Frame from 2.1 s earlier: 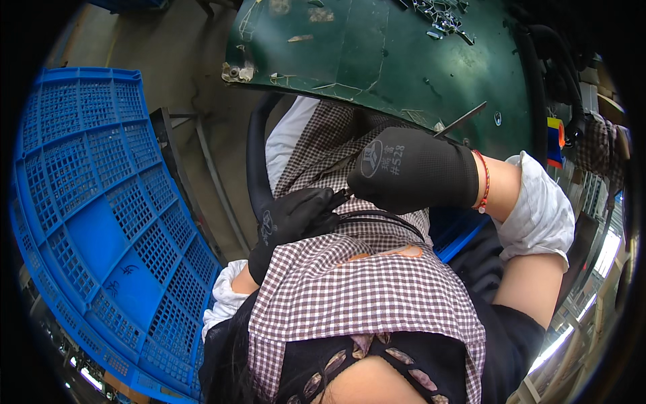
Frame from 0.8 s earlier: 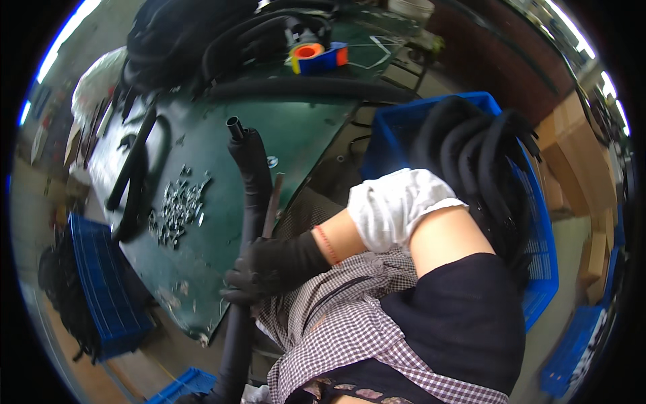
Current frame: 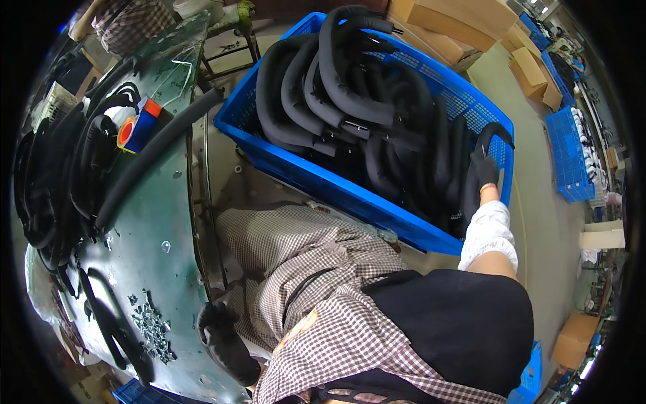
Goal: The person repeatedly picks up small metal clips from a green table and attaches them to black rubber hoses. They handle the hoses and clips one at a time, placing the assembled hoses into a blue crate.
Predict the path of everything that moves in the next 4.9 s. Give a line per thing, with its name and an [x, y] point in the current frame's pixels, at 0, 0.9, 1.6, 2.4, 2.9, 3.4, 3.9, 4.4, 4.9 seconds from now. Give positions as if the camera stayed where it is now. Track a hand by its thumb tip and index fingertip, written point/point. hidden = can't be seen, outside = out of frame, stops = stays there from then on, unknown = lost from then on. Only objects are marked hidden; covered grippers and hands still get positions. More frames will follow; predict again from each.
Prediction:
curved black foam-covered hose: [101, 318] [101, 318] [101, 314] hidden outside [329, 365] outside [304, 386] [290, 386]
flat metal strip tool: hidden hidden [145, 254] [124, 285] [180, 354] [218, 357] [163, 341] [226, 367] [271, 366]
left hand: [205, 329]/[207, 305] [205, 339]/[195, 328] [115, 317]/[99, 321] unknown
right hand: [470, 152]/[480, 151] [202, 157]/[185, 152] [138, 290]/[135, 287] [126, 292]/[133, 287] [193, 366]/[198, 367] [229, 368]/[235, 367] [172, 356]/[170, 346] [239, 380]/[246, 377] [275, 371]/[270, 371]

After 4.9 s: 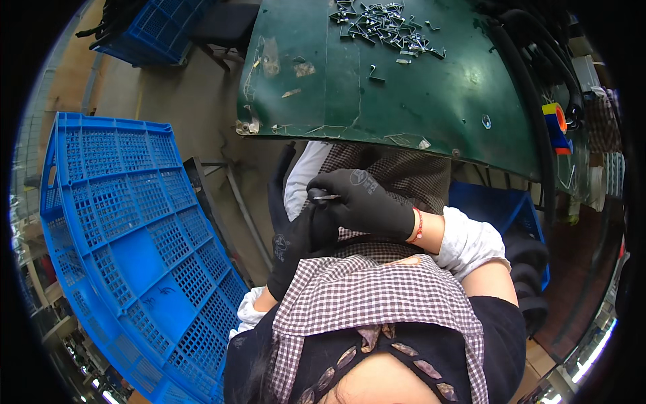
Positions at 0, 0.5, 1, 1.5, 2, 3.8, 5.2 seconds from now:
curved black foam-covered hose: [281, 210] [283, 203] [284, 176] [258, 174] [254, 189] [268, 202] [254, 204]
flat metal strip tool: [327, 197] [423, 111] [402, 83] [405, 155] [345, 204] [348, 211] [468, 121]
small metal clip: [374, 76] [374, 76] [374, 76] [313, 174] [323, 208] hidden hidden
left hand: [328, 234]/[312, 196] [319, 225]/[296, 183] [309, 213]/[289, 172] [307, 210]/[308, 191] [319, 217]/[317, 199] [338, 257]/[339, 235] [317, 240]/[310, 218]
right hand: [318, 200]/[315, 190] [411, 116]/[414, 101] [397, 87]/[397, 77] [346, 196]/[337, 177] [321, 224]/[331, 205] [354, 250]/[358, 237] [392, 187]/[380, 183]

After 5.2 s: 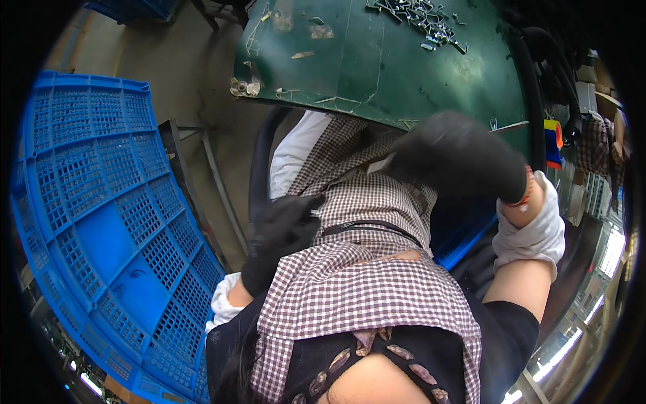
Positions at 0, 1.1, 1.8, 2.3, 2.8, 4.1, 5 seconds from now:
curved black foam-covered hose: [259, 182] [269, 216] [275, 158] [264, 157] [260, 169] [263, 185] [265, 182]
flat metal strip tool: [500, 128] [350, 133] [419, 35] [378, 179] [342, 183] [339, 167] [453, 133]
left hand: [311, 222]/[307, 198] [177, 172]/[163, 157] [297, 178]/[269, 130] [307, 196]/[309, 170] [314, 195]/[311, 171] [329, 221]/[325, 191] [338, 227]/[336, 191]
right hand: [408, 177]/[396, 170] [332, 154]/[338, 141] [420, 41]/[429, 45] [335, 188]/[322, 170] [320, 200]/[327, 181] [335, 206]/[343, 200] [378, 190]/[373, 186]

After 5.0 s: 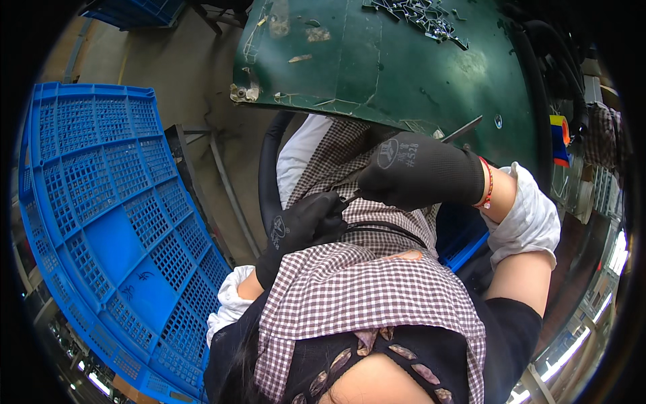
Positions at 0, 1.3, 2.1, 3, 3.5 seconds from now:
curved black foam-covered hose: [268, 187] [422, 66] [416, 371] hidden hidden
flat metal strip tool: [454, 132] [460, 111] hidden hidden [481, 71]
left hand: [342, 230]/[338, 195] [127, 132]/[120, 86] [467, 132]/[465, 130] [404, 104]/[410, 92] outside
right hand: [380, 193]/[375, 189] [388, 127]/[382, 94] [433, 368]/[421, 370] [540, 222]/[543, 218] [442, 31]/[440, 21]

